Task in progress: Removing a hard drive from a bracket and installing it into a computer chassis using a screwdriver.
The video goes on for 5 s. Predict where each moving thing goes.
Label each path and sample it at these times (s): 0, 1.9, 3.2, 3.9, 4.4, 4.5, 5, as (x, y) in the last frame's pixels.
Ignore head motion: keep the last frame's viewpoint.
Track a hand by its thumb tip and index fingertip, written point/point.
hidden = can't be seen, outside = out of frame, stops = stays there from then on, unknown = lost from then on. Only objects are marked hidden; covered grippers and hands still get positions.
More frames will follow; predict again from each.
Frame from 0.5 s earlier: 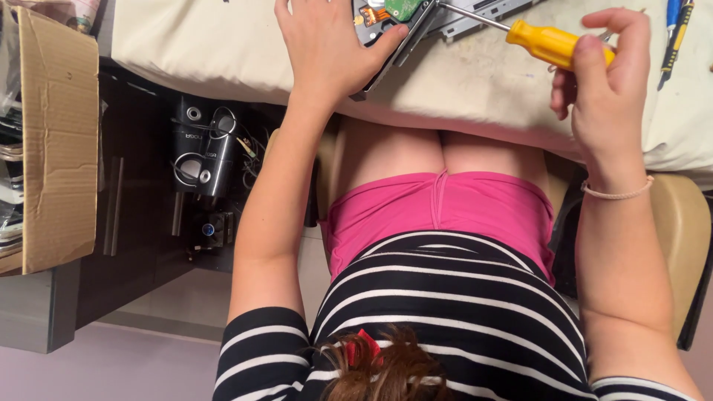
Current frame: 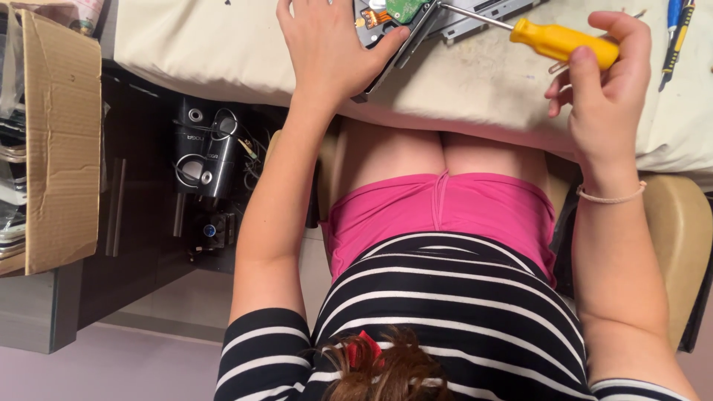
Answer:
yellow-handled screwdriver: (541, 38) (580, 74) stops
hard drive in metal bracket: (397, 22) hidden (390, 34) stops
right hand: (574, 51)/(588, 29) (583, 86)/(602, 72) (443, 32)/outside (438, 38)/(467, 29) (436, 37)/(472, 26) (433, 34)/(463, 20) (440, 42)/(455, 22)

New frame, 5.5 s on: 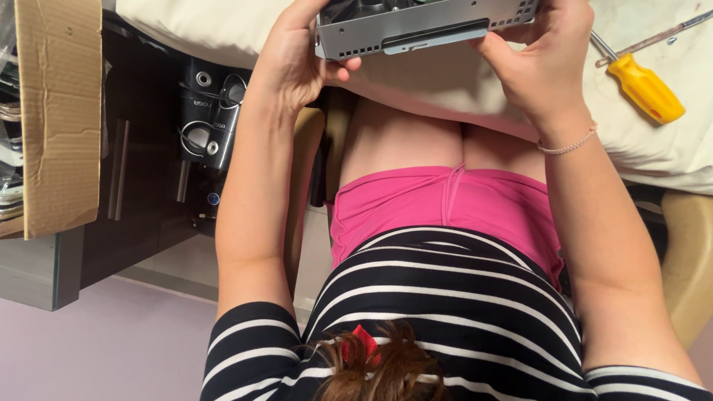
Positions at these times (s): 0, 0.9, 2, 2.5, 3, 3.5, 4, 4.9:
hard drive in metal bracket: (427, 18) (428, 17) (427, 15) (431, 16) (436, 20) (457, 23) (547, 101) (541, 38)
left hand: outside/(357, 1) outside/(358, 1) outside/(367, 0) outside/(366, 1) (394, 14)/(401, 22) (409, 36)/(402, 20) (492, 99)/(499, 106) (515, 86)/(470, 22)
right hand: (477, 20)/(503, 2) (480, 21)/(505, 11) (562, 7)/(578, 10) (586, 1)/(595, 26) outside outside (638, 120)/(626, 100) outside

